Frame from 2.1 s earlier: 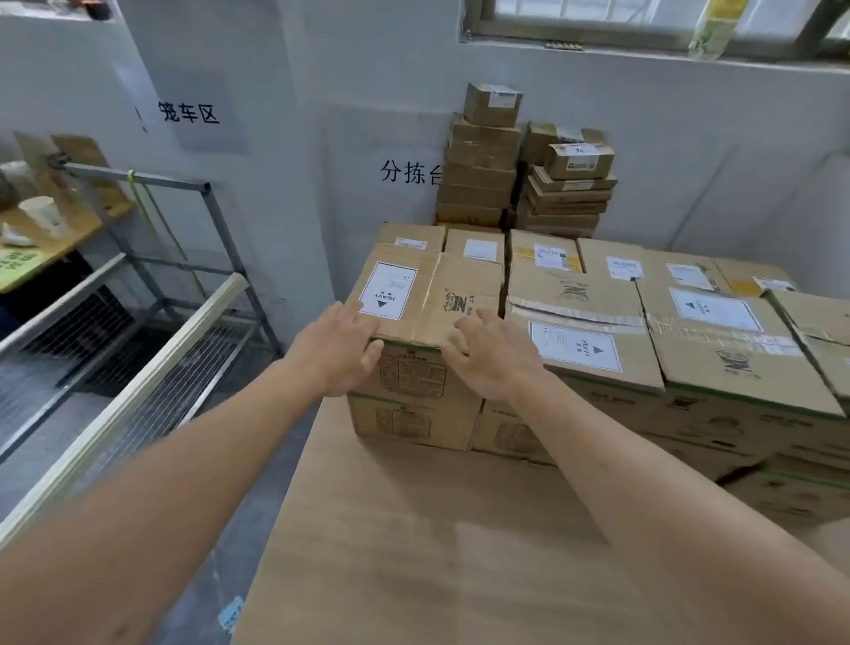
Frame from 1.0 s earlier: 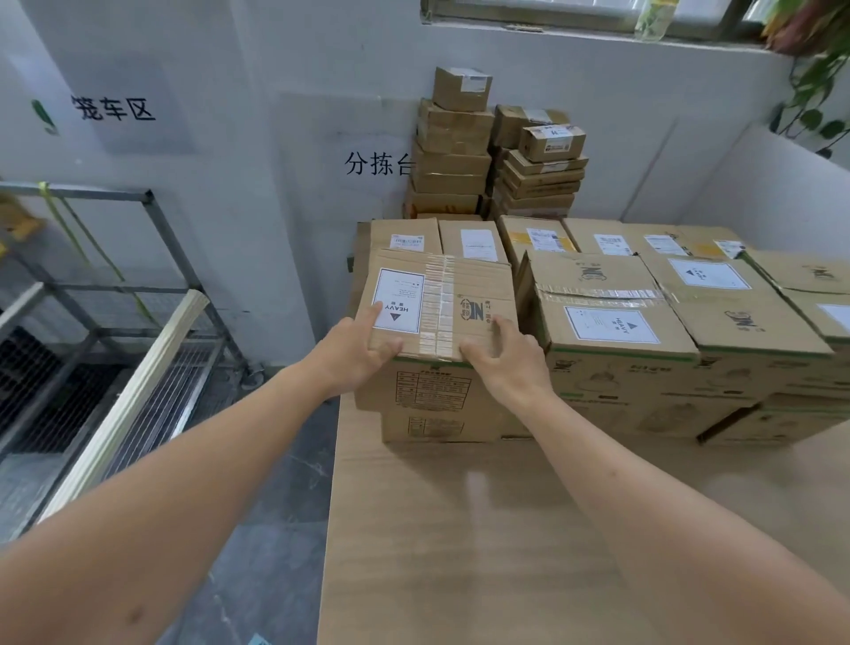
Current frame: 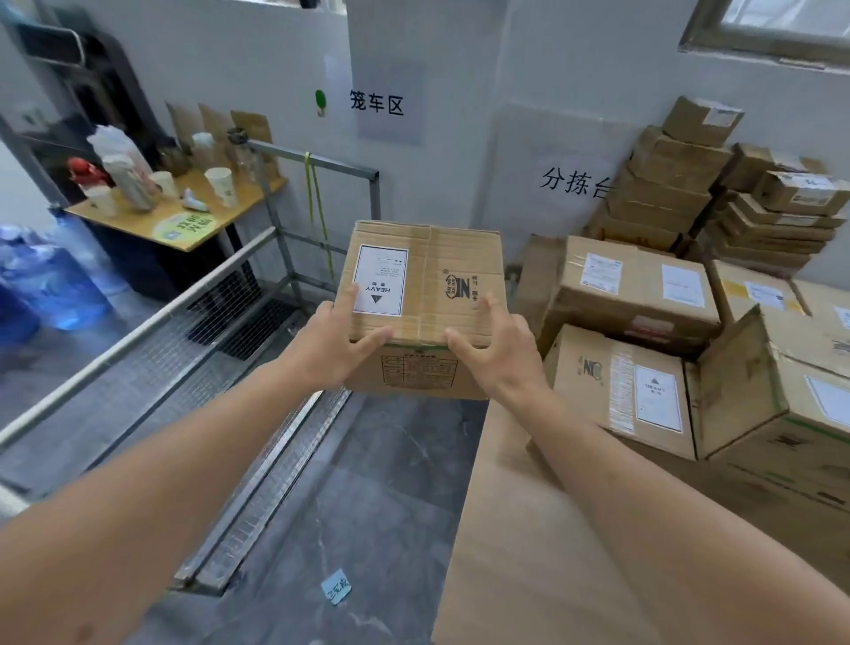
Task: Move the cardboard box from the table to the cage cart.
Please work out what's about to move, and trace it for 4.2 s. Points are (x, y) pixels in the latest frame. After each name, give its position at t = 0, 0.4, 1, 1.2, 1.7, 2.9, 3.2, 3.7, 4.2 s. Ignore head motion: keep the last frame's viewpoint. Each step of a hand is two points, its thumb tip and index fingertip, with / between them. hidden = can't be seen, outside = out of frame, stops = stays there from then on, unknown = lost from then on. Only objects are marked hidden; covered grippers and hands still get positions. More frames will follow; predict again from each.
cardboard box with HEAVY label: (424, 303) (351, 295) (318, 267) (312, 261) (291, 262) (301, 325) stops
left hand: (389, 328)/(352, 280) (298, 312)/(278, 273) (286, 263)/(270, 249) (285, 252)/(266, 238) (265, 249)/(245, 241) (295, 312)/(278, 316) (300, 316)/(278, 319) (306, 323)/(281, 321) (308, 323)/(298, 312)
right hand: (449, 326)/(487, 290) (345, 307)/(390, 276) (320, 256)/(352, 236) (316, 245)/(344, 227) (290, 236)/(309, 222) (306, 302)/(308, 292) (308, 306)/(307, 293) (312, 309)/(305, 298) (311, 311)/(306, 301)

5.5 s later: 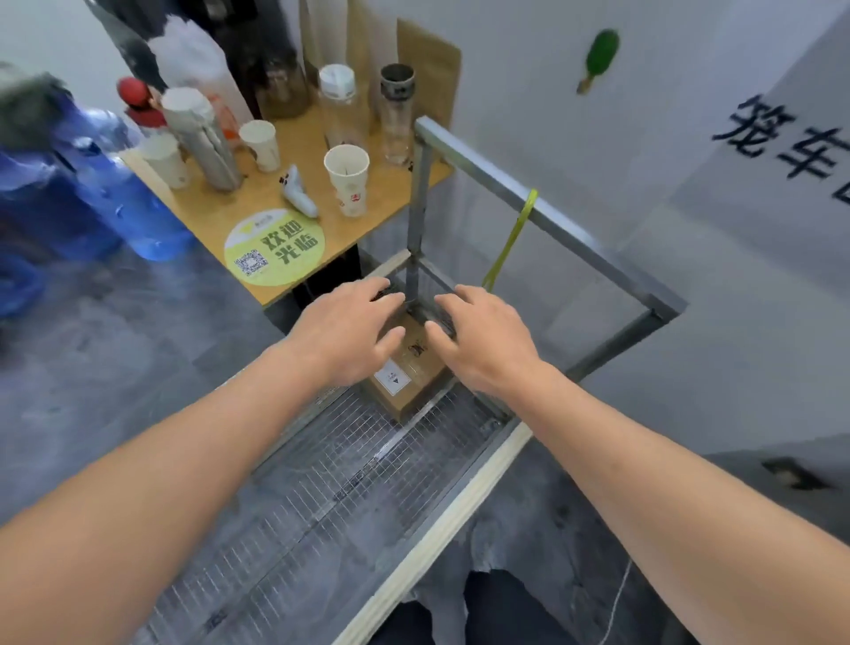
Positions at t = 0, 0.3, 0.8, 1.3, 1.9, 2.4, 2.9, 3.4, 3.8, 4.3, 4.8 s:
left hand: (405, 323)/(403, 285) (490, 306)/(489, 254) (842, 459)/outside outside unknown
right hand: (430, 317)/(442, 302) (514, 305)/(527, 279) outside outside unknown

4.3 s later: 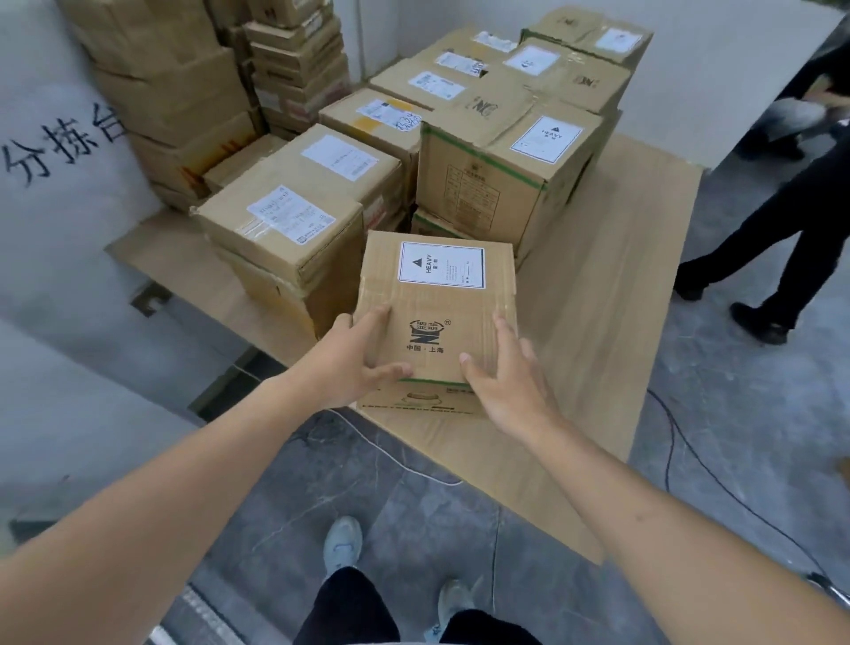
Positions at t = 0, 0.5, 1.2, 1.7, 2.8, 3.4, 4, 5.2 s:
cardboard box with HEAVY label: (436, 319) (410, 348) (208, 501) outside outside outside outside outside
left hand: (410, 364)/(385, 295) (403, 422)/(347, 342) (195, 601)/(105, 536) outside outside outside outside (92, 624)/outside
right hand: (467, 351)/(502, 309) (462, 385)/(484, 321) (250, 529)/(267, 444) (15, 586)/(20, 491) outside outside outside (37, 615)/outside

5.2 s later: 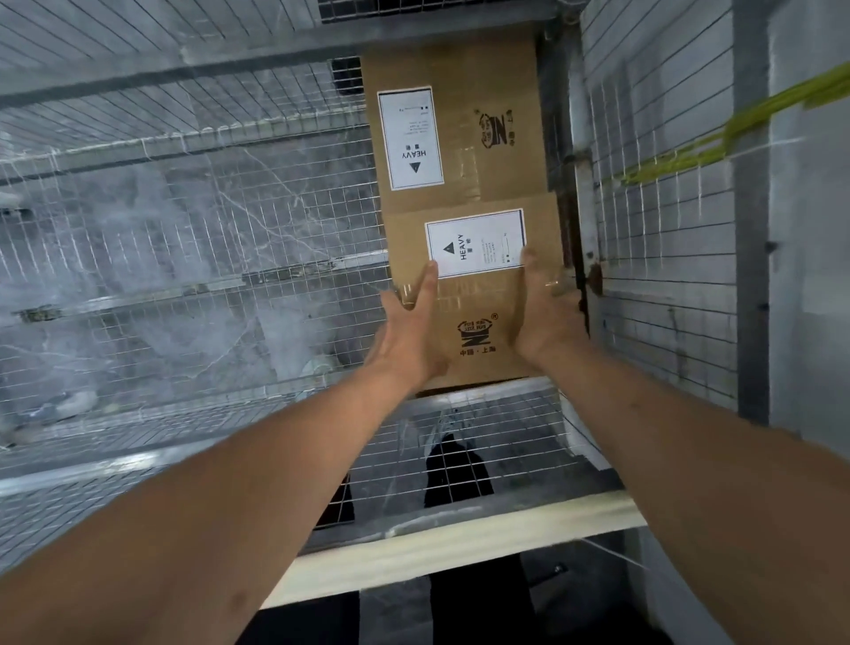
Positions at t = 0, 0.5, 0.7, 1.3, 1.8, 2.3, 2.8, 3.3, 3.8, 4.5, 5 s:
cardboard box with HEAVY label: (478, 293) (481, 298) (477, 303) (478, 302) (485, 331) (485, 331) (485, 331) (485, 331) (485, 331) hidden hidden
left hand: (444, 371)/(431, 257) (432, 362)/(442, 271) (416, 352)/(441, 285) (437, 308)/(463, 267) (429, 324)/(439, 230) unknown
right hand: (515, 318)/(530, 241) (510, 343)/(527, 267) (505, 339)/(527, 279) (492, 317)/(500, 266) (494, 302)/(511, 256) unknown

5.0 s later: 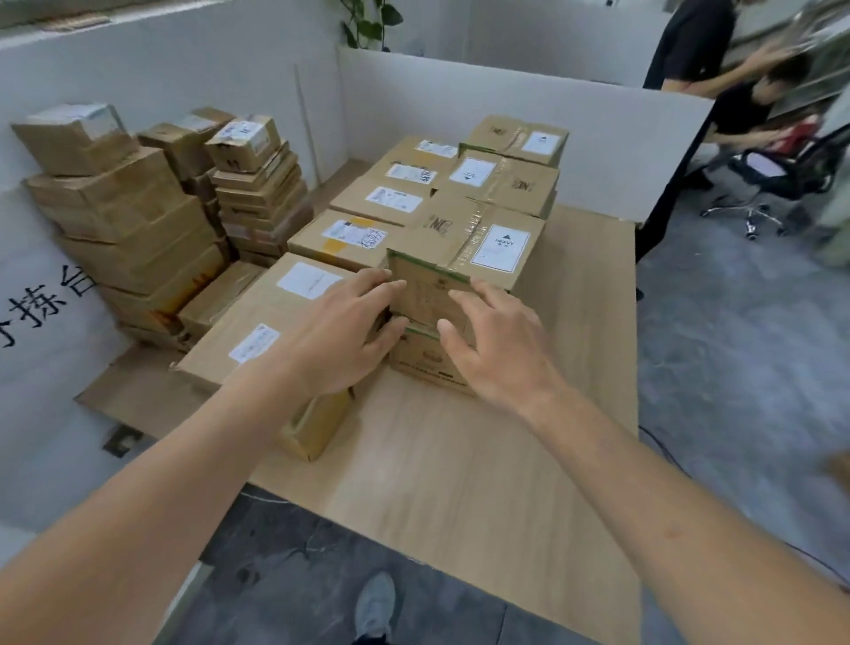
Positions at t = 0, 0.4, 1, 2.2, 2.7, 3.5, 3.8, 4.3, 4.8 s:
cardboard box with HEAVY label: (467, 259) (467, 259) (469, 261) (437, 289) (232, 342) outside outside outside outside
left hand: (403, 318)/(401, 280) (422, 255)/(424, 230) (429, 246)/(433, 226) (426, 345)/(369, 283) (193, 450)/(96, 387) outside outside outside outside
right hand: (444, 322)/(455, 294) (475, 271)/(488, 256) (485, 263)/(511, 243) (500, 322)/(523, 255) (296, 392)/(319, 299) outside outside outside outside

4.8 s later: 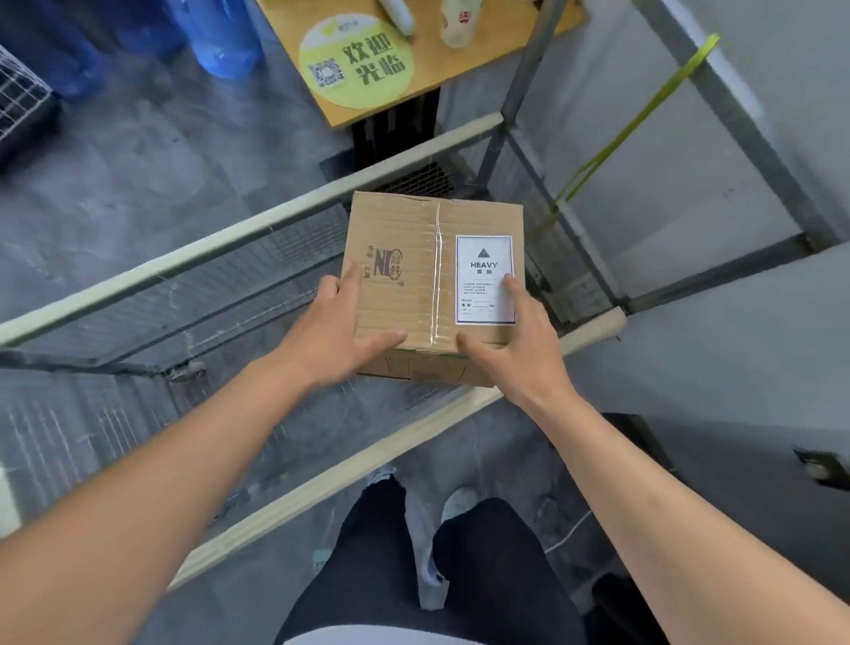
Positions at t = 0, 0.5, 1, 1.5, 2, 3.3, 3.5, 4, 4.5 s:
cardboard box with HEAVY label: (433, 283) (371, 293) (366, 303) (374, 286) (373, 281) (379, 294) stops
left hand: (407, 332)/(361, 259) (365, 331)/(314, 297) (365, 333)/(325, 313) (375, 317)/(338, 296) (375, 313)/(365, 286) (355, 261)/(353, 217) (370, 251)/(371, 191) (624, 243)/(611, 149) outside
right hand: (461, 334)/(511, 273) (399, 320)/(414, 275) (390, 321)/(395, 286) (396, 302)/(397, 275) (398, 300)/(386, 276) (377, 252)/(389, 223) (403, 245)/(417, 213) (654, 259)/(660, 200) outside

